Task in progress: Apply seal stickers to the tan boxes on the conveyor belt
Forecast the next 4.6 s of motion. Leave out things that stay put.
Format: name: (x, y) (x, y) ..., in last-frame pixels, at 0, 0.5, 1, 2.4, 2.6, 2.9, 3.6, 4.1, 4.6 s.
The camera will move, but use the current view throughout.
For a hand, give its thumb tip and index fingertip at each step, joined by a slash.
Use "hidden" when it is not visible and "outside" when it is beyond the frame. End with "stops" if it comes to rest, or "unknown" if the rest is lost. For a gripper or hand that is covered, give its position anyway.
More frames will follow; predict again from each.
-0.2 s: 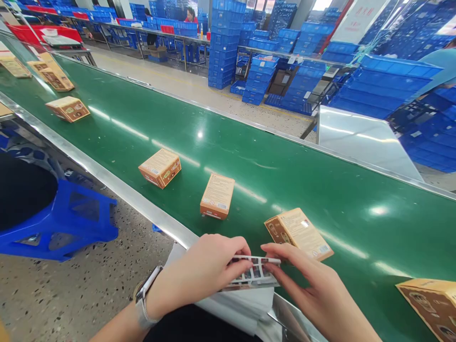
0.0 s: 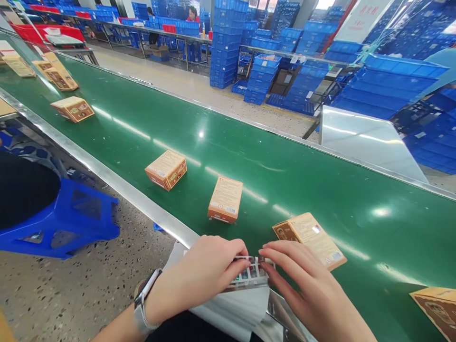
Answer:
sticker sheet: (244, 277) (239, 287) (241, 273) (246, 280) (240, 280) (241, 295) (246, 283) (257, 298) (253, 283)
seal sticker: hidden (268, 194) (257, 198) (310, 230) stops
seal sticker: hidden hidden hidden hidden hidden (266, 196) (265, 211) (280, 217) (299, 228)
left hand: (245, 261)/(243, 269) (241, 274)/(240, 279) (244, 263)/(243, 268) (246, 268)/(249, 278) (244, 261)/(247, 274) (239, 281)/(241, 289) (244, 267)/(244, 276) (258, 280)/(253, 288) (251, 273)/(252, 267)
right hand: (268, 264)/(257, 256) (270, 209)/(271, 197) (260, 196)/(260, 204) (271, 264)/(259, 261) (271, 272)/(260, 277) (269, 213)/(269, 198) (267, 206)/(263, 210) (284, 209)/(296, 208) (271, 276)/(262, 266)

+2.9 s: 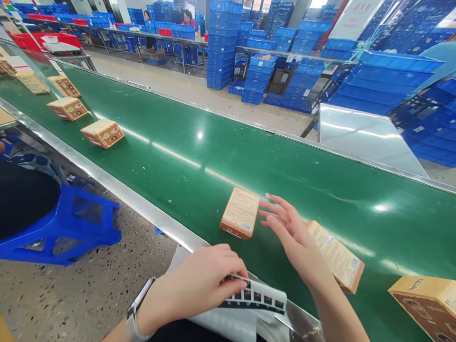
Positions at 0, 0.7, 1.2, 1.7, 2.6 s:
sticker sheet: (246, 298) (250, 286) (262, 300) (258, 286) (242, 288)
seal sticker: (267, 197) (267, 211) (283, 217) (302, 228) (302, 228)
left hand: (243, 284)/(245, 293) (247, 270)/(249, 278) (262, 282)/(258, 290) (255, 275)/(256, 269) (248, 285)/(236, 274)
right hand: (271, 214)/(270, 199) (269, 207)/(265, 210) (286, 210)/(298, 208) (276, 278)/(266, 268) (277, 269)/(274, 241)

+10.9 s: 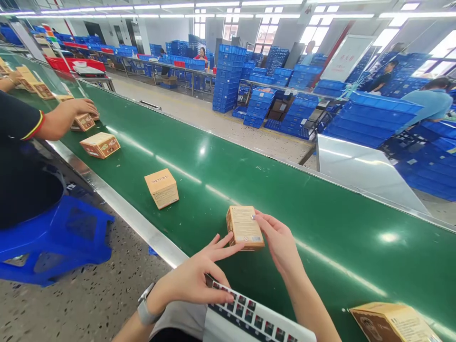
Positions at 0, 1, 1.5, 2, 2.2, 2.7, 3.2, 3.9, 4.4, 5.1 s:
sticker sheet: (249, 320) (273, 332) (255, 314) (218, 302) (218, 296) (217, 288) (223, 296) (241, 313) (255, 319) (275, 324)
seal sticker: (253, 217) (329, 265) (329, 265) (329, 265) (329, 265) (329, 265) (329, 265) (329, 265) (329, 265) hidden
seal sticker: hidden hidden hidden (295, 291) (286, 262) (240, 224) (248, 230) (275, 236) (296, 242) (359, 296)
left hand: (233, 304)/(231, 306) (258, 310)/(255, 319) (250, 290)/(248, 302) (198, 266)/(197, 281) (205, 258)/(202, 270) (211, 248)/(207, 254) (222, 258)/(218, 264) (238, 287)/(237, 289) (253, 297)/(249, 300) (277, 289)/(256, 296)
right hand: (254, 213)/(251, 219) (300, 242)/(297, 238) (280, 301)/(271, 301) (299, 293)/(293, 290) (284, 264)/(278, 262) (241, 221)/(241, 224) (248, 228)/(250, 233) (269, 230)/(274, 233) (283, 233)/(282, 234) unknown

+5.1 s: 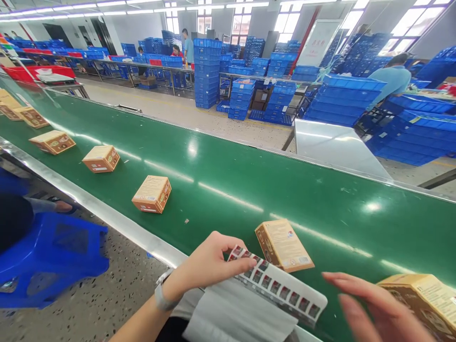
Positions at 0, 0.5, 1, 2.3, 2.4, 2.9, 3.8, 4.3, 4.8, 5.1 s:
sticker sheet: (256, 294) (238, 293) (205, 281) (230, 301) (233, 303) (239, 303) (231, 287) (215, 295) (190, 282) (197, 285)
seal sticker: hidden hidden hidden (223, 212) (225, 213) (242, 218) (242, 218) (242, 218) (242, 218) hidden
seal sticker: hidden hidden hidden hidden hidden hidden hidden (247, 240) (212, 201) (201, 193)
left hand: (257, 265)/(241, 274) (244, 289)/(227, 296) (193, 251)/(188, 260) (217, 290)/(222, 293) (220, 293)/(225, 294) (234, 296)/(234, 301) (230, 271)/(221, 295) (207, 264)/(192, 285) (184, 242)/(177, 257) (194, 250)/(184, 262)

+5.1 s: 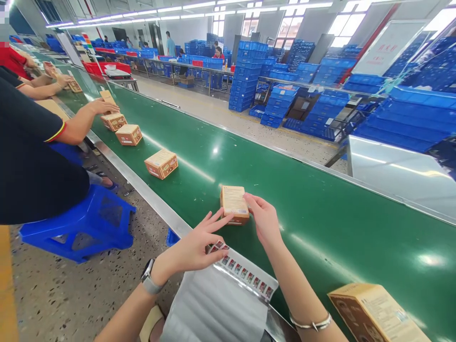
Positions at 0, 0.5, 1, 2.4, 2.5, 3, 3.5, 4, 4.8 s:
sticker sheet: (228, 290) (245, 297) (260, 310) (266, 306) (273, 310) (213, 274) (230, 291) (246, 305) (259, 326)
seal sticker: (244, 197) (254, 205) (268, 214) (327, 247) (327, 247) (327, 247) (327, 247) (327, 247) hidden
seal sticker: hidden hidden hidden hidden hidden (295, 244) (236, 204) (244, 209) (269, 224)
left hand: (227, 252)/(216, 262) (243, 267)/(230, 276) (255, 282)/(246, 292) (261, 276)/(252, 302) (255, 267)/(244, 293) (197, 218)/(191, 237) (218, 247)/(210, 267) (233, 265)/(222, 285) (254, 291)/(246, 312)
right hand: (244, 195)/(242, 198) (255, 202)/(255, 207) (268, 210)/(267, 216) (284, 301)/(276, 304) (293, 302)/(289, 309) (311, 259)/(295, 250) (239, 200)/(237, 205) (245, 207)/(243, 213) (279, 219)/(281, 220)

